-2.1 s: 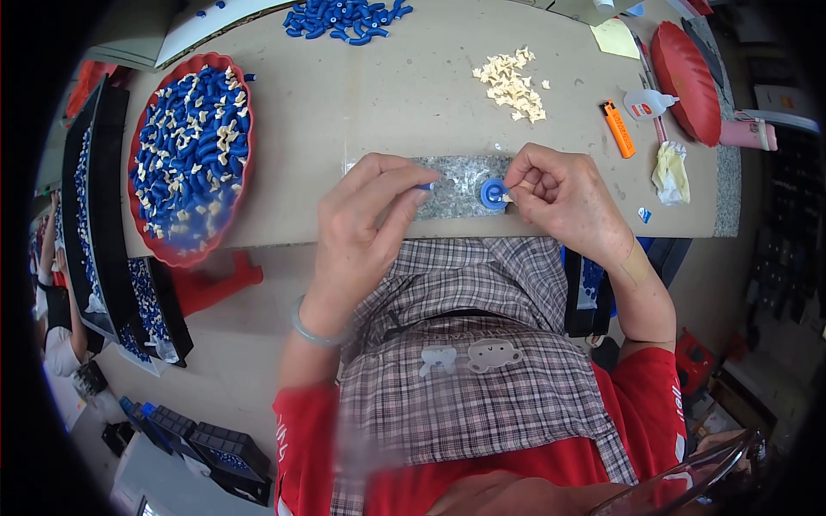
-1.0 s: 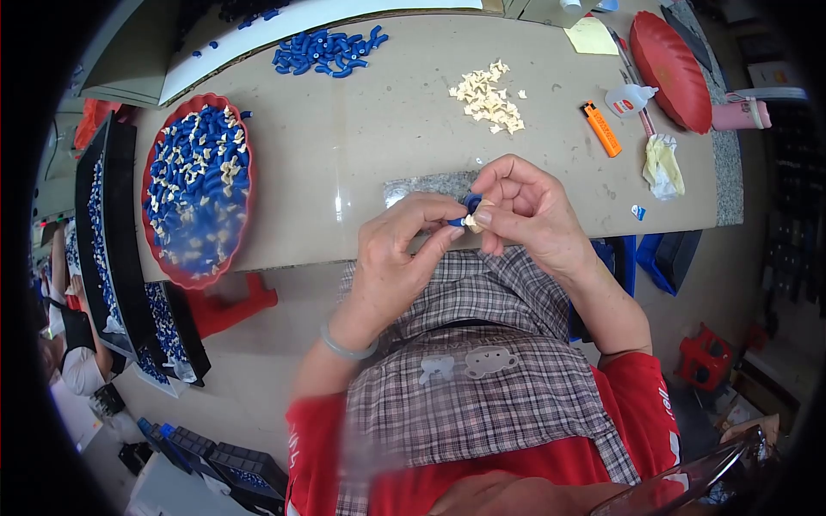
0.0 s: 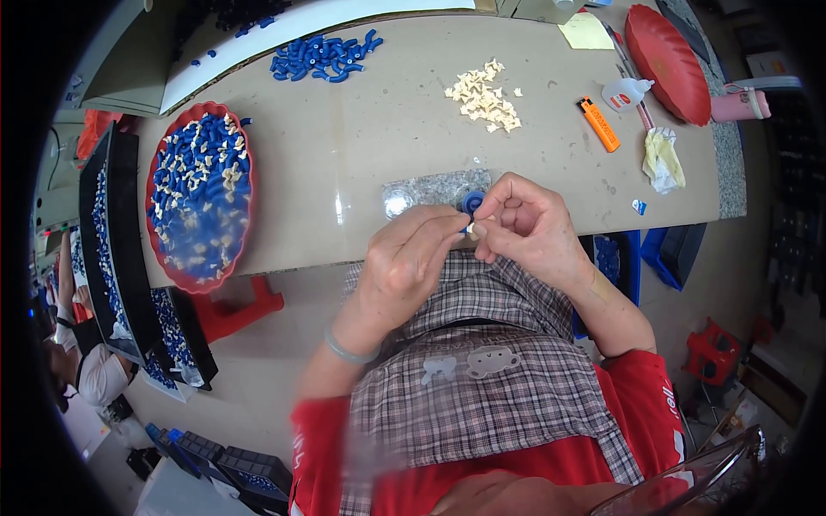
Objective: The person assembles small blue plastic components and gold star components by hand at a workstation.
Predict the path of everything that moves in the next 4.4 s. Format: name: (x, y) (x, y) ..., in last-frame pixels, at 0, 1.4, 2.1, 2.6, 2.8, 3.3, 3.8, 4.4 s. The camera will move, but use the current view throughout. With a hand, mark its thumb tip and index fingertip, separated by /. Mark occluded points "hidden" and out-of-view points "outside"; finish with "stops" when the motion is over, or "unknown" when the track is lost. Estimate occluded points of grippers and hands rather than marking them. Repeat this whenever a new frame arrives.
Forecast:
curved blue plastic piece: hidden hidden hidden (372, 86) (386, 111) (394, 182) (405, 203) (445, 213)
small gold star piece: hidden hidden (529, 142) (530, 152) (531, 156) (496, 206) (490, 204) (490, 211)
left hand: (452, 228)/(459, 217) (331, 112)/(338, 83) (371, 84)/(375, 75) (371, 95)/(377, 72) (393, 122)/(390, 98) (398, 192)/(404, 166) (401, 209)/(416, 189) (442, 220)/(448, 204)
right hand: (476, 226)/(480, 216) (529, 131)/(536, 128) (543, 140)/(534, 129) (542, 144)/(546, 140) (535, 158)/(534, 154) (501, 207)/(502, 200) (497, 204)/(499, 190) (497, 206)/(493, 181)

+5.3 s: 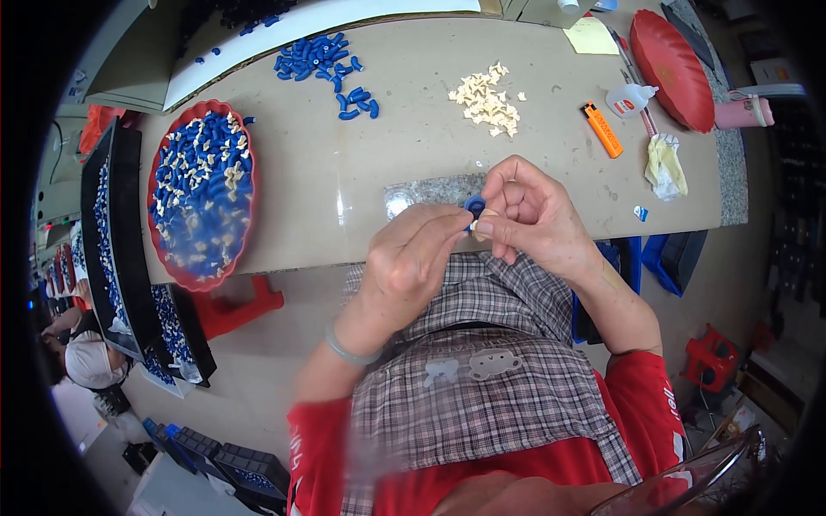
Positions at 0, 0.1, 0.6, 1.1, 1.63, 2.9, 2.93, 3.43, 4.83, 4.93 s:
small gold star piece: (474, 226) (475, 225) (441, 221) hidden hidden hidden hidden hidden hidden hidden
curved blue plastic piece: hidden hidden hidden hidden hidden (400, 194) (402, 195) (440, 210) (463, 228) hidden
small gold star piece: hidden hidden hidden (494, 131) (518, 149) (491, 209) (491, 209) (493, 209) (469, 227) (462, 227)
left hand: (457, 228)/(464, 215) (457, 226)/(464, 215) (415, 227)/(428, 217) (285, 172)/(289, 142) (378, 116)/(381, 104) (397, 200)/(408, 185) (399, 203)/(410, 187) (435, 216)/(444, 198) (448, 229)/(459, 217) (434, 228)/(447, 218)
right hand: (476, 226)/(484, 198) (476, 224)/(486, 196) (487, 221)/(490, 204) (517, 137)/(514, 128) (523, 150)/(520, 146) (500, 209)/(502, 207) (501, 208)/(502, 207) (501, 204)/(497, 200) (472, 229)/(479, 226) (468, 227)/(471, 223)

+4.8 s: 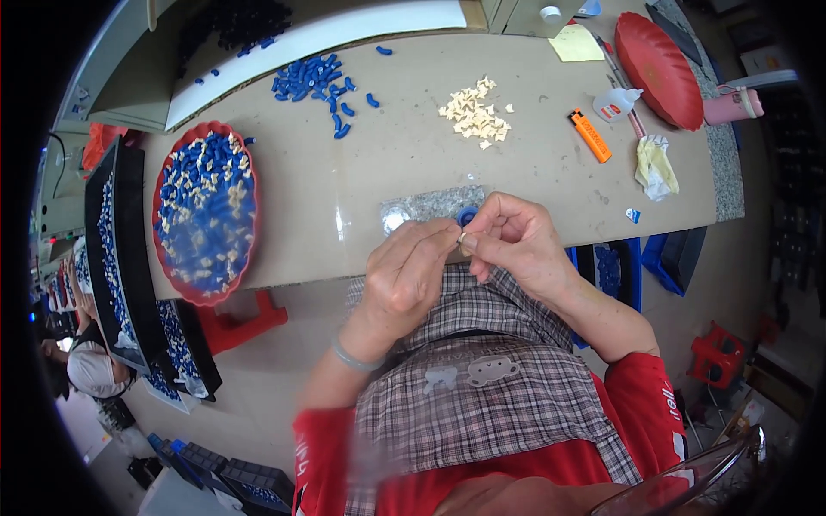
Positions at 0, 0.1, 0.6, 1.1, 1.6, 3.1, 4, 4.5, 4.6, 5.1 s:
curved blue plastic piece: hidden hidden hidden hidden (379, 130) (431, 226) (459, 236) (464, 239) (464, 237) hidden
small gold star piece: hidden hidden hidden (491, 148) hidden (483, 219) (471, 233) (470, 235) (470, 234) hidden
left hand: (443, 240)/(452, 228) (429, 239)/(441, 229) (263, 192)/(260, 164) (378, 103)/(373, 97) (382, 139)/(385, 124) (424, 231)/(429, 215) (458, 240)/(460, 224) (456, 239)/(460, 227) (455, 239)/(459, 229) (225, 221)/(218, 196)
right hand: (465, 239)/(472, 236) (462, 237)/(465, 233) (487, 153)/(492, 144) (495, 151)/(502, 144) (513, 156)/(513, 153) (492, 221)/(491, 219) (482, 225)/(478, 225) (475, 231)/(478, 230) (474, 231)/(477, 230) (516, 151)/(511, 143)

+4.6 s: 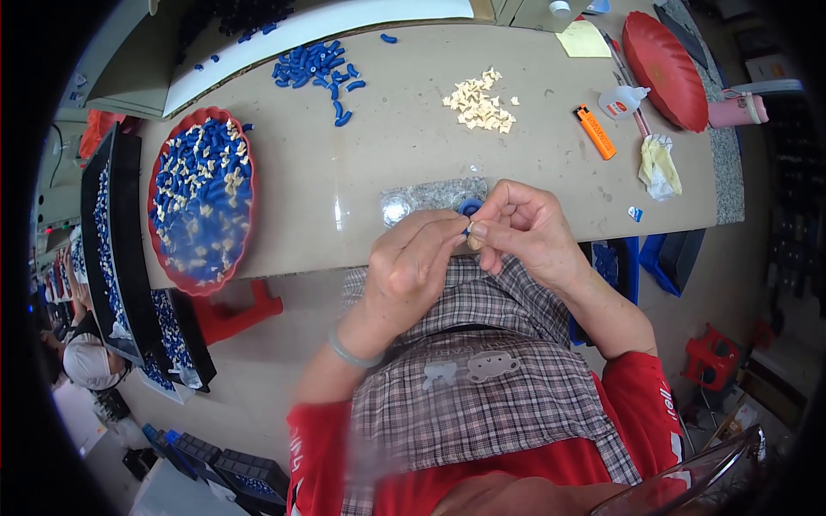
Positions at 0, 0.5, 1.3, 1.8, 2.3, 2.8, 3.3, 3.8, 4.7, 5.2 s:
curved blue plastic piece: (343, 119) (343, 119) (350, 121) (373, 173) (407, 210) (450, 222) (458, 228) (460, 230) (451, 218) (446, 212)
small gold star piece: hidden hidden (496, 182) (485, 216) (481, 213) (485, 213) (472, 226) (466, 226) (463, 221) (457, 205)
left hand: (454, 233)/(459, 223) (220, 212)/(214, 187) (345, 129)/(347, 120) (374, 177)/(383, 159) (406, 216)/(415, 198) (450, 228)/(454, 215) (457, 233)/(458, 221) (452, 230)/(454, 219) (445, 222)/(454, 213) (444, 219)/(439, 199)
right hand: (474, 225)/(477, 224) (518, 145)/(513, 138) (502, 178)/(502, 176) (494, 213)/(492, 212) (495, 209)/(493, 201) (493, 207)/(493, 193) (479, 220)/(484, 204) (470, 224)/(479, 204) (469, 218)/(477, 204) (482, 198)/(479, 187)

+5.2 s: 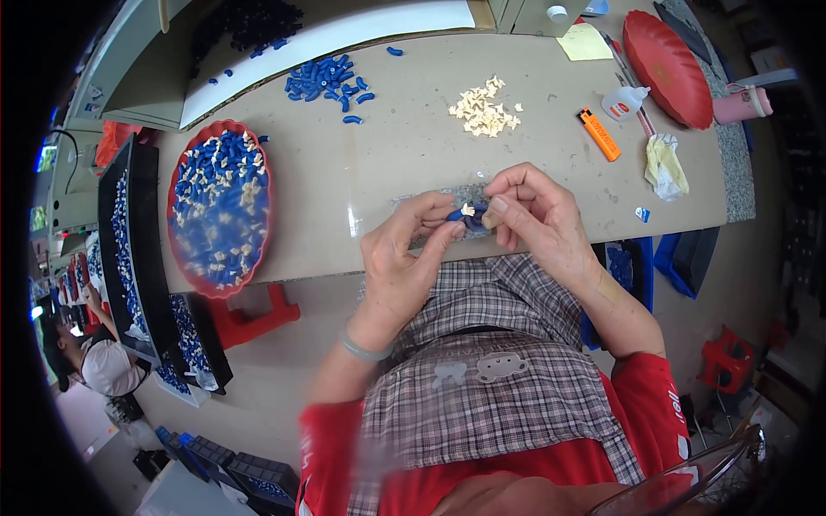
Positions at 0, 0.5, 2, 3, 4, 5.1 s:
curved blue plastic piece: (456, 215) (466, 233) hidden hidden hidden hidden
small gold star piece: (467, 209) (472, 229) hidden hidden hidden hidden
curved blue plastic piece: (352, 119) (352, 119) (355, 131) (403, 208) (465, 231) hidden
small gold star piece: hidden hidden (522, 179) (495, 217) (483, 230) (444, 224)
left hand: (455, 222)/(449, 203) (459, 232)/(463, 223) (352, 138)/(353, 131) (400, 214)/(409, 199) (465, 236)/(468, 220) (421, 227)/(430, 218)
right hand: (490, 201)/(488, 191) (475, 224)/(483, 230) (527, 174)/(514, 172) (502, 218)/(501, 210) (491, 226)/(494, 206) (488, 216)/(486, 199)

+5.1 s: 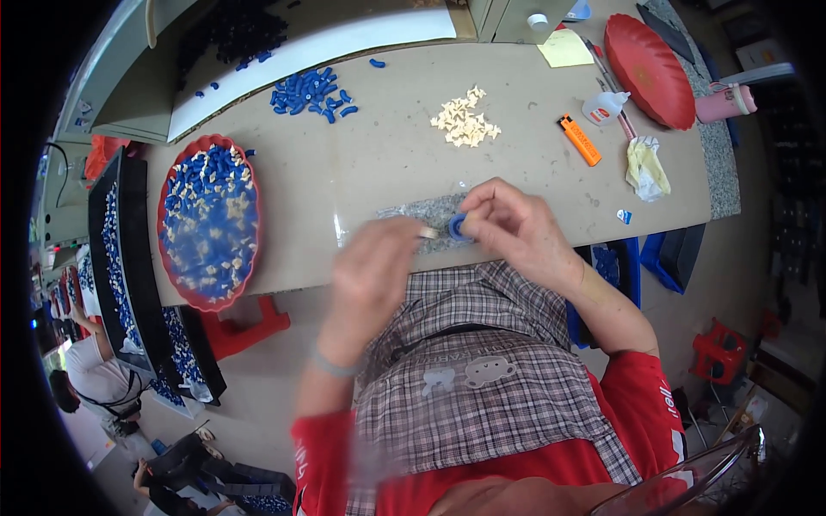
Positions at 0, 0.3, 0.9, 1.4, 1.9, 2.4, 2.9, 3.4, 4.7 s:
curved blue plastic piece: (377, 63) (377, 63) hidden hidden (401, 179) (388, 195) (390, 212) (409, 225) (459, 241)
small gold star piece: hidden hidden (505, 149) (510, 159) (503, 182) (495, 209) (478, 224) (481, 227) (466, 239)
left hand: (406, 236)/(414, 228) (204, 231)/(198, 205) (370, 74)/(380, 59) (355, 80)/(359, 71) (392, 182)/(397, 167) (384, 195)/(397, 181) (387, 220)/(396, 197) (409, 233)/(414, 217) (451, 243)/(455, 232)
right hand: (471, 223)/(469, 207) (517, 141)/(512, 133) (513, 149)/(516, 143) (524, 159)/(516, 147) (527, 161)/(530, 155) (500, 206)/(490, 204) (482, 223)/(483, 213) (487, 222)/(480, 206) (468, 239)/(471, 213)

